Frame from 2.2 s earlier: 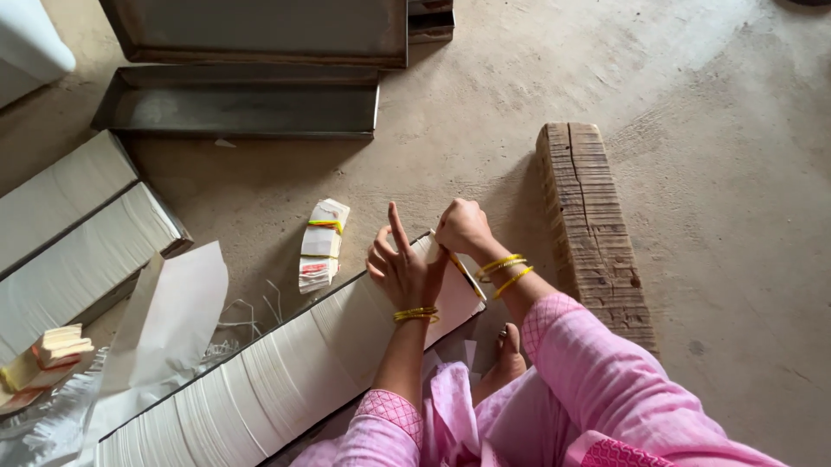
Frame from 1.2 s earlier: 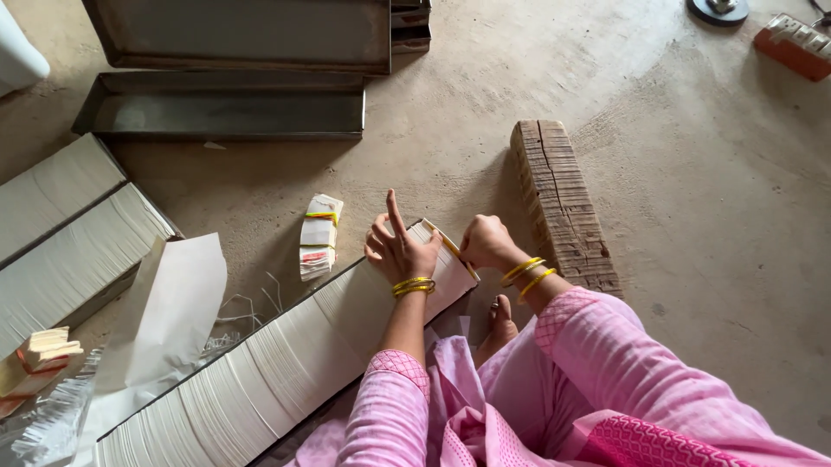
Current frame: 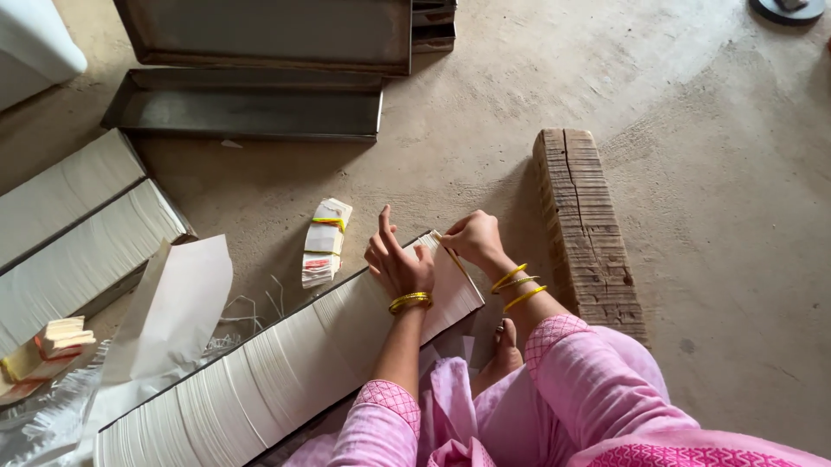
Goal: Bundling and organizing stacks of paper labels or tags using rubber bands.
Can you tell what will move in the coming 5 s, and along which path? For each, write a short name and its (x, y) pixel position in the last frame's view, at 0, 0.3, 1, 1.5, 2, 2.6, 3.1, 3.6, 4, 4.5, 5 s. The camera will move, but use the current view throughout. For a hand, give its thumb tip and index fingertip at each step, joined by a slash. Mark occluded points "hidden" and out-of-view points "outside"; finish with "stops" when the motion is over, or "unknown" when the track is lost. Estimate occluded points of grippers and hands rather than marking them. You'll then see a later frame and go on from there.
small paper bundle with yellow rubber band: (325, 243) (325, 243) (328, 222) (451, 213) (473, 185) (531, 244) (467, 235) (505, 240) (443, 180) (404, 234) (404, 234)
long metal tray filled with white labels: (296, 366) (296, 368) (295, 366) (295, 366) (295, 366) (295, 366) (295, 366) (295, 366) (295, 366) (303, 360) (336, 341)
left hand: (416, 249)/(384, 208) (416, 252)/(385, 210) (341, 230)/(310, 201) (455, 222)/(448, 194) (473, 232)/(471, 201) (512, 284)/(518, 252) (454, 240)/(445, 213) (490, 276)/(489, 237) (438, 205)/(423, 175) (176, 418)/(145, 402) outside
right hand: (444, 238)/(449, 234) (438, 238)/(449, 237) (486, 208)/(487, 215) (585, 150)/(574, 154) (622, 141)/(606, 142) (633, 138)/(619, 138) (622, 138)/(605, 140) (608, 149)/(591, 151) (559, 155)/(544, 159) (444, 225)/(443, 227) (430, 387)/(442, 388)

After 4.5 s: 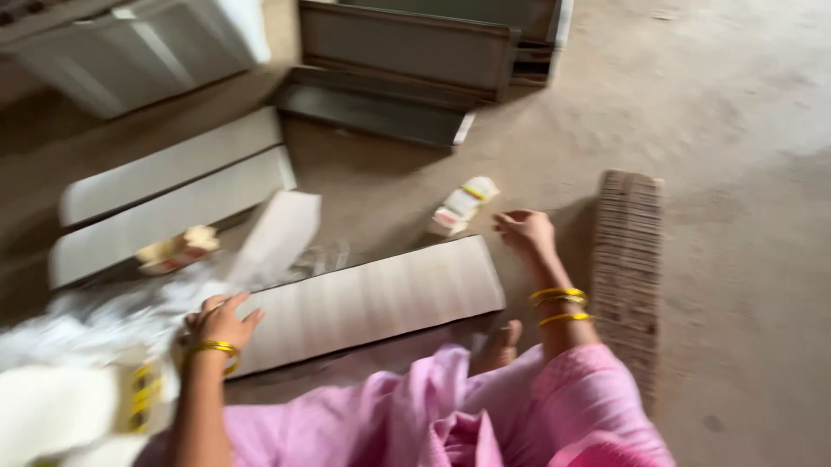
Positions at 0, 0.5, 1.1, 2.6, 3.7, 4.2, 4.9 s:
small paper bundle with yellow rubber band: (462, 206) (462, 206) (462, 206) (462, 206) (48, 314) (80, 307) (158, 317)
long metal tray filled with white labels: (357, 306) (385, 290) (366, 319) (365, 318) (394, 307) (397, 312) (403, 318)
left hand: (261, 310)/(246, 293) (167, 337)/(184, 320) (206, 340)/(206, 355) (369, 273)/(363, 248) (88, 339)/(40, 317) (133, 334)/(101, 313) (189, 344)/(173, 318)
right hand: (493, 213)/(493, 218) (453, 362)/(464, 368) (495, 276)/(519, 277) (482, 258)/(501, 237) (498, 277)/(516, 242) (519, 284)/(537, 261) (512, 301)/(536, 283)

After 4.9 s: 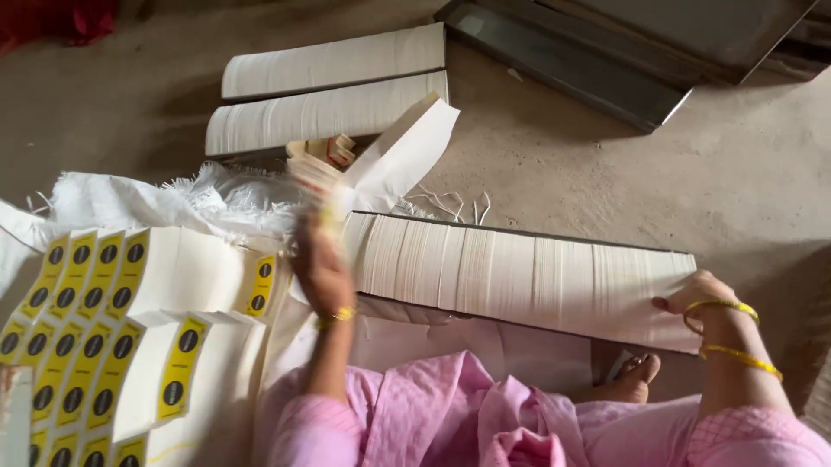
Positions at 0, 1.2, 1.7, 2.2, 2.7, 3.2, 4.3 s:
small paper bundle with yellow rubber band: (321, 201) (364, 202) (412, 212) (439, 253) (473, 218) (547, 242) (674, 303)
left hand: (333, 235)/(327, 206) (379, 246)/(379, 217) (411, 253)/(418, 224) (431, 278)/(436, 248) (474, 266)/(485, 237) (548, 264)/(572, 242) (657, 296)/(701, 294)
right hand: (647, 303)/(681, 293) (695, 245)/(733, 228) (699, 237)/(724, 223) (728, 221)/(743, 207) (784, 217)/(793, 202) (819, 210)/(826, 197) outside

